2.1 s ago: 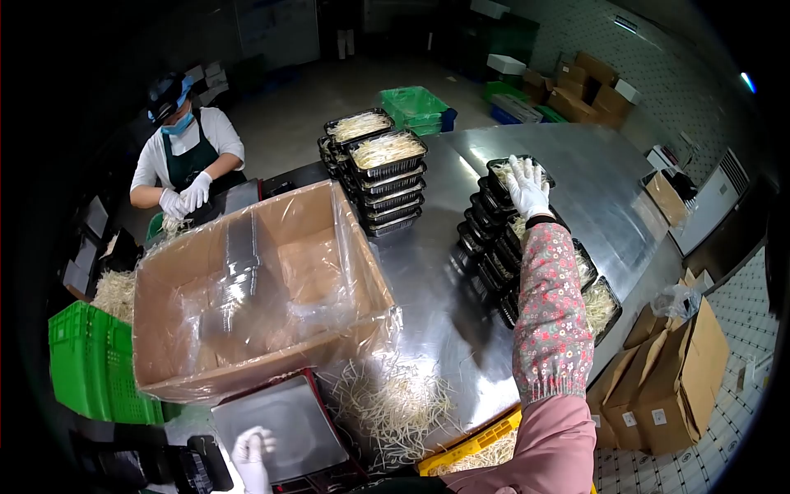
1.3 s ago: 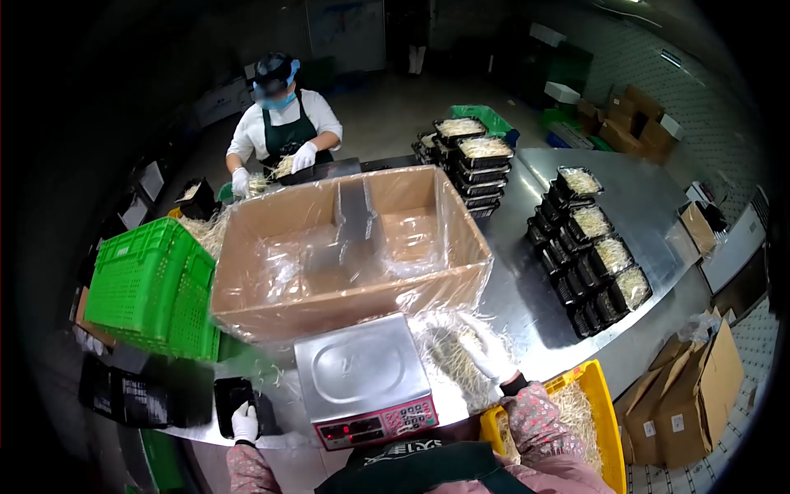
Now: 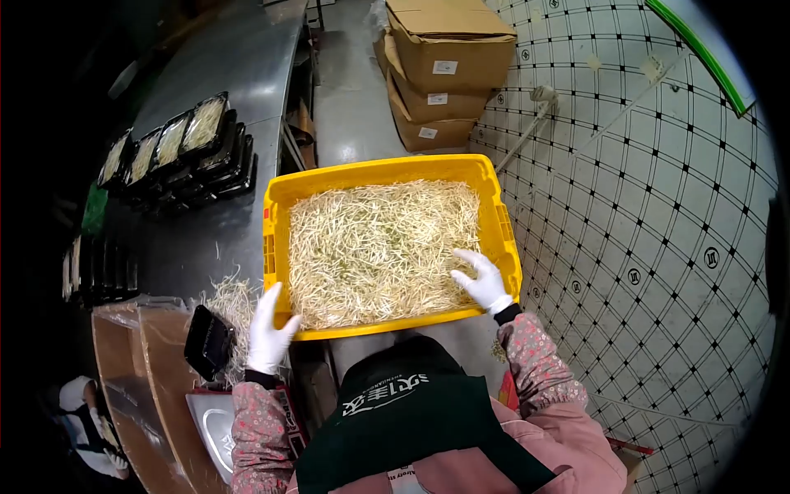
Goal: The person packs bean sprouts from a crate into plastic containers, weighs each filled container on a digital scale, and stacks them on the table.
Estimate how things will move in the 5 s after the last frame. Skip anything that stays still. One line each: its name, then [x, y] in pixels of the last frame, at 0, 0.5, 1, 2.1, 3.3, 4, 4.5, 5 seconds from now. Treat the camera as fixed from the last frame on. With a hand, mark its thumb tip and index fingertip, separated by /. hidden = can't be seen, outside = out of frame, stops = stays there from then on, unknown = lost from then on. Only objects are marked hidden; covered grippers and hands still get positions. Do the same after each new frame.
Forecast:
left hand: [296, 319]/[277, 285] [429, 257]/[423, 219] [417, 208]/[403, 175] [421, 229]/[417, 196] [316, 258]/[314, 257] [356, 302]/[349, 237] [332, 270]/[325, 245] [340, 302]/[320, 253]
right hand: [452, 275]/[456, 252] [431, 202]/[438, 180] [424, 194]/[438, 187] [441, 228]/[433, 202] [366, 231]/[368, 237] [394, 273]/[364, 221] [386, 236]/[379, 215] [364, 242]/[360, 201]

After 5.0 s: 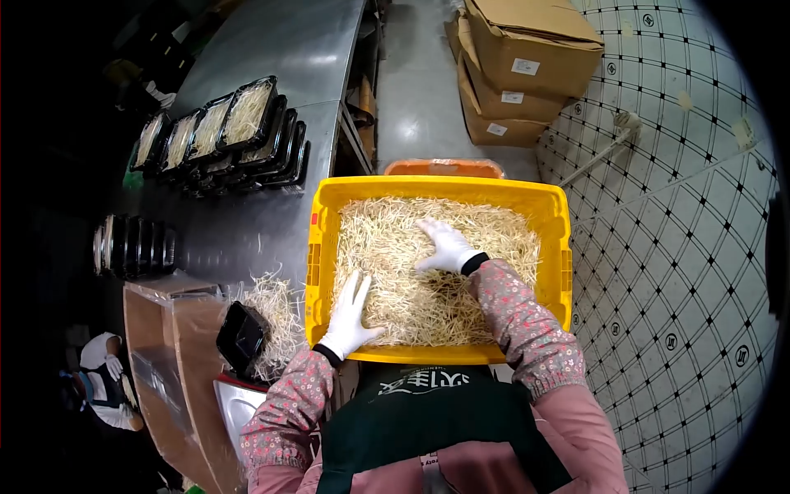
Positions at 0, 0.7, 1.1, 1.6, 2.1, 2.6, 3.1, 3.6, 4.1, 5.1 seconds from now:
black plastic container: [242, 336] [240, 335] [246, 331] [256, 323] [238, 366] [242, 431] stops
handful of bean sprouts: [397, 274] [379, 295] [398, 250] [403, 268] [239, 364] [228, 423] [239, 439] stops
left hand: [382, 329]/[369, 277] [242, 329]/[217, 323] [228, 352]/[224, 358] [231, 355]/[228, 353] [241, 385]/[214, 378] [246, 449]/[223, 446] [229, 484]/[213, 480] [245, 443]/[221, 438] [253, 458]/[218, 467] [242, 451]/[214, 451]
right hand: [418, 267]/[420, 219] [385, 311]/[379, 255] [400, 273]/[403, 218] [406, 289]/[401, 252] [244, 373]/[222, 359] [251, 443]/[233, 438] [204, 409]/[183, 396] [232, 413]/[228, 407] [221, 443]/[216, 436] [265, 330]/[231, 316]

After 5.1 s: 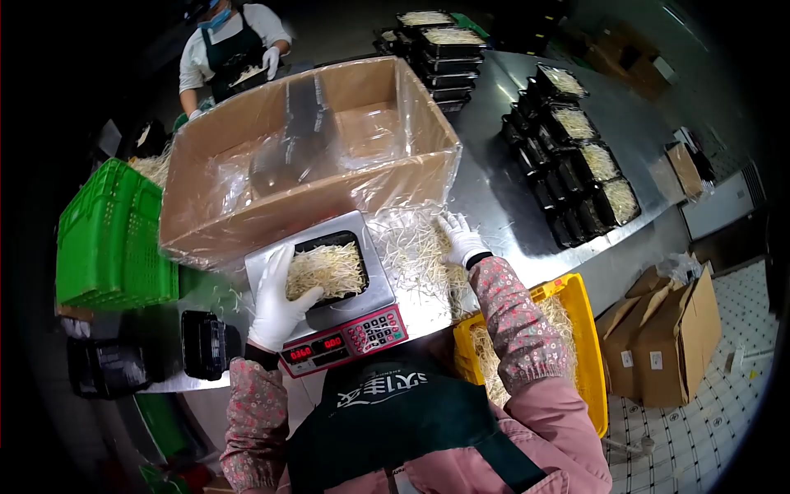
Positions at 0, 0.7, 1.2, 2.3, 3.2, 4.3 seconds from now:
left hand: [316, 291]/[289, 247] [243, 322]/[235, 303] [251, 303]/[246, 284] [269, 288]/[247, 249] [262, 296]/[259, 276] [245, 304]/[234, 281]
right hand: [442, 261]/[439, 217] [431, 224]/[434, 219] [314, 289]/[308, 259] [412, 221]/[410, 206] [456, 228]/[457, 216] [360, 239]/[357, 219]

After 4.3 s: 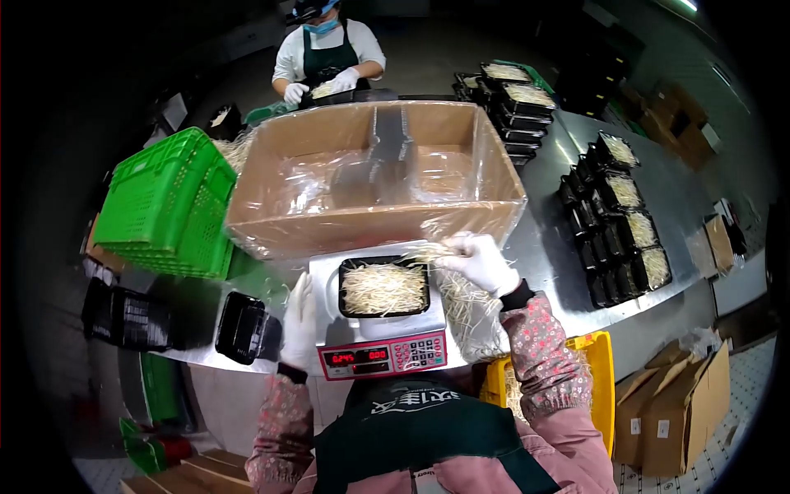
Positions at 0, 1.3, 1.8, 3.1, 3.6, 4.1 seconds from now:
clear plastic lid: hidden hidden [408, 187] [381, 273] [385, 282] [382, 283]
left hand: [311, 298]/[304, 275] [395, 301]/[387, 275] [322, 284]/[321, 262] [329, 285]/[326, 258] [344, 265]/[343, 256] [292, 257]/[306, 248]
right hand: [438, 263]/[438, 245] [384, 274]/[391, 247] [407, 189]/[407, 187] [411, 270]/[417, 224] [414, 259]/[420, 256] [406, 253]/[405, 238]

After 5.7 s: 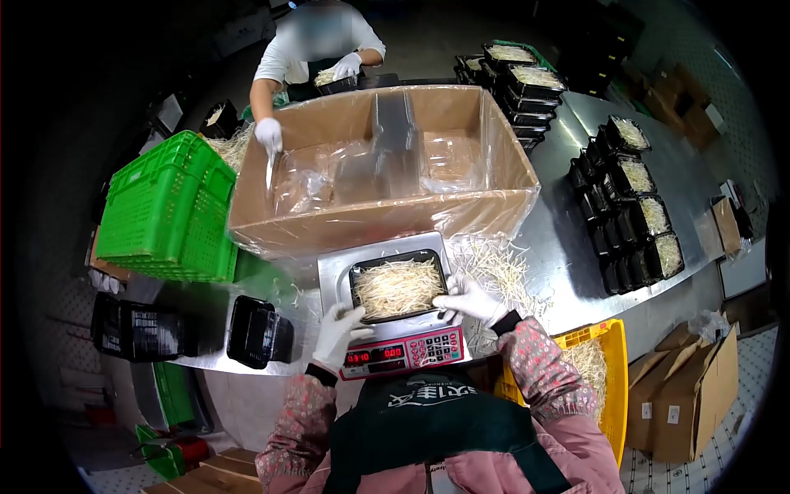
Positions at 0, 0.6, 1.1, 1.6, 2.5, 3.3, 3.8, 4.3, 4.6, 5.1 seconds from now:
black plastic container: [399, 287] [388, 284] [436, 289] [652, 164] stops
black plastic container: [252, 331] [252, 331] hidden hidden [253, 331] [430, 234] [526, 273] stops
clear plastic lid: [399, 285] [389, 282] [436, 287] [654, 162] stops
handful of bean sprouts: [399, 288] [378, 288] [435, 290] [653, 162] [651, 168] stops
left hand: [360, 310]/[357, 306] [388, 305]/[408, 316] [404, 302]/[413, 312] [408, 293]/[421, 293] [253, 329]/[250, 335] [432, 279]/[437, 268] [514, 274]/[526, 259] [552, 441]/[576, 416] [553, 456]/[591, 439] [533, 451]/[559, 447]
right hand: [434, 297]/[446, 289] [371, 274]/[376, 240] [455, 272]/[451, 266] [659, 175]/[659, 179] [565, 269]/[559, 263] [452, 368]/[451, 357] [529, 470]/[536, 463] [561, 459]/[590, 452] [552, 461]/[569, 456] [536, 470]/[570, 459]

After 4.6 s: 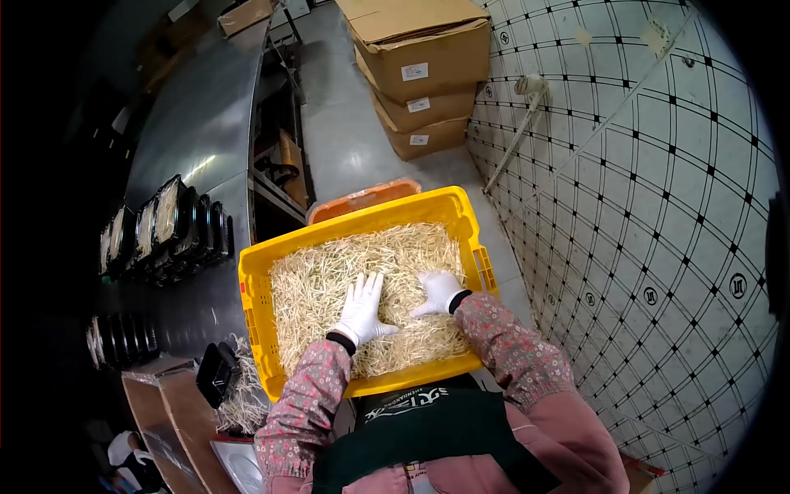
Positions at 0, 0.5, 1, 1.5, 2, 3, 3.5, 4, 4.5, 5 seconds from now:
black plastic container: [217, 374] [217, 374] [217, 374] [217, 374] [217, 374] [217, 374] [217, 374] [225, 370] [226, 382] [217, 419]
handful of bean sprouts: hidden [401, 324] [357, 296] [333, 305] [315, 313] [309, 316] [303, 350] [314, 303] [311, 324] [211, 424]
left hand: [394, 332]/[378, 273] [387, 358]/[392, 311] [351, 308]/[344, 278] [324, 407]/[327, 383] [317, 341]/[302, 306] [306, 360]/[286, 326] [309, 363]/[305, 347] [204, 400]/[203, 413] [210, 414]/[207, 413] [212, 444]/[190, 442]
right hand: [413, 317]/[420, 276] [423, 339]/[407, 297] [368, 294]/[352, 271] [353, 388]/[332, 358] [324, 332]/[325, 294] [330, 312]/[328, 263] [319, 375]/[296, 325] [328, 320]/[314, 275] [330, 340]/[309, 302] [219, 432]/[199, 426]

